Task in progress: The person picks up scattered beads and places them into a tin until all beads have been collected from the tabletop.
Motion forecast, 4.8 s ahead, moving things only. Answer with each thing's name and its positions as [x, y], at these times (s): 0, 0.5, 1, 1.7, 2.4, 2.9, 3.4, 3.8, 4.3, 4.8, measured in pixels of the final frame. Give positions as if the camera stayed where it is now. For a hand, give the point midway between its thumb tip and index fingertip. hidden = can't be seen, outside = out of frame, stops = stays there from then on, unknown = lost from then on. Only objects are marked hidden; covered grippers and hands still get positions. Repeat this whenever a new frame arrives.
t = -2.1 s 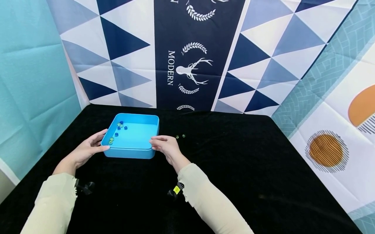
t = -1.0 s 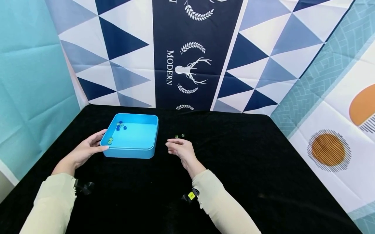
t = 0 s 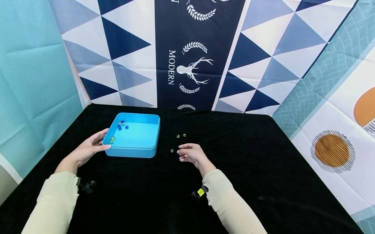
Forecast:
blue glass bead: [179, 152] [179, 153] [179, 152] [179, 149] [172, 142] [166, 139] [159, 137] [152, 136] [143, 135] [120, 136]
right hand: [184, 150] [185, 152] [185, 151] [186, 147] [177, 143] [171, 140] [165, 139] [158, 137] [148, 135] [147, 135]

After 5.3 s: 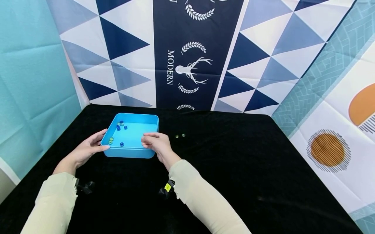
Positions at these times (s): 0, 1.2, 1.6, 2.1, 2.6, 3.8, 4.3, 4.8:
green glass bead: [171, 151] [171, 151] [171, 151] [171, 151] [170, 151] [175, 145] [172, 144] [165, 140]
right hand: [148, 137] [170, 143] [175, 145] [178, 149] [176, 151] [181, 145] [178, 144] [171, 140]

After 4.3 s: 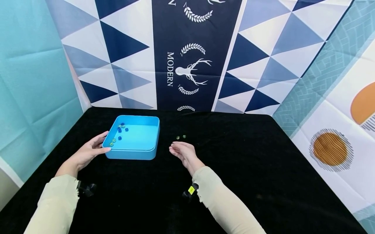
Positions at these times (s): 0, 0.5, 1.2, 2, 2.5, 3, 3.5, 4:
green glass bead: [172, 144] [165, 140] [153, 138] [145, 135] [117, 140] stops
right hand: [178, 144] [171, 141] [158, 138] [151, 134] [151, 134] [154, 136] [161, 139] [170, 141]

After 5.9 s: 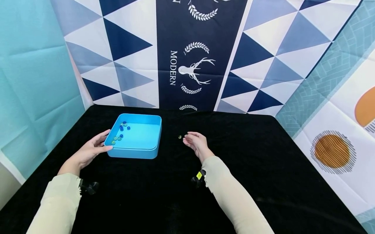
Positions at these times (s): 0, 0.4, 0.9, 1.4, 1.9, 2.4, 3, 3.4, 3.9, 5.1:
green glass bead: [186, 136] [186, 136] [185, 136] [185, 137] [185, 136] [184, 138] [179, 140] [170, 139] [159, 137] [117, 141]
right hand: [192, 134] [192, 134] [191, 134] [190, 136] [191, 135] [190, 137] [185, 139] [176, 138] [164, 137] [154, 138]

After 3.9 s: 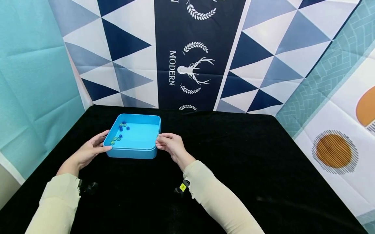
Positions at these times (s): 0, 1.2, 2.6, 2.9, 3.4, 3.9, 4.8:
green glass bead: [158, 137] [116, 141] stops
right hand: [163, 138] [153, 139] [175, 140] [179, 140] [184, 138] stops

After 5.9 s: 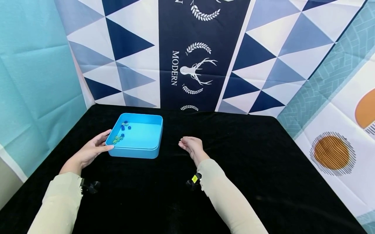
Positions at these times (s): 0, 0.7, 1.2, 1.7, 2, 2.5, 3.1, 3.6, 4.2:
yellow-green glass bead: [181, 139] [182, 142] [177, 142] [172, 140] [168, 137] [158, 135] [149, 135] [125, 144] [125, 144]
right hand: [188, 139] [188, 142] [183, 143] [178, 140] [172, 138] [163, 136] [156, 134] [158, 135] [167, 138]

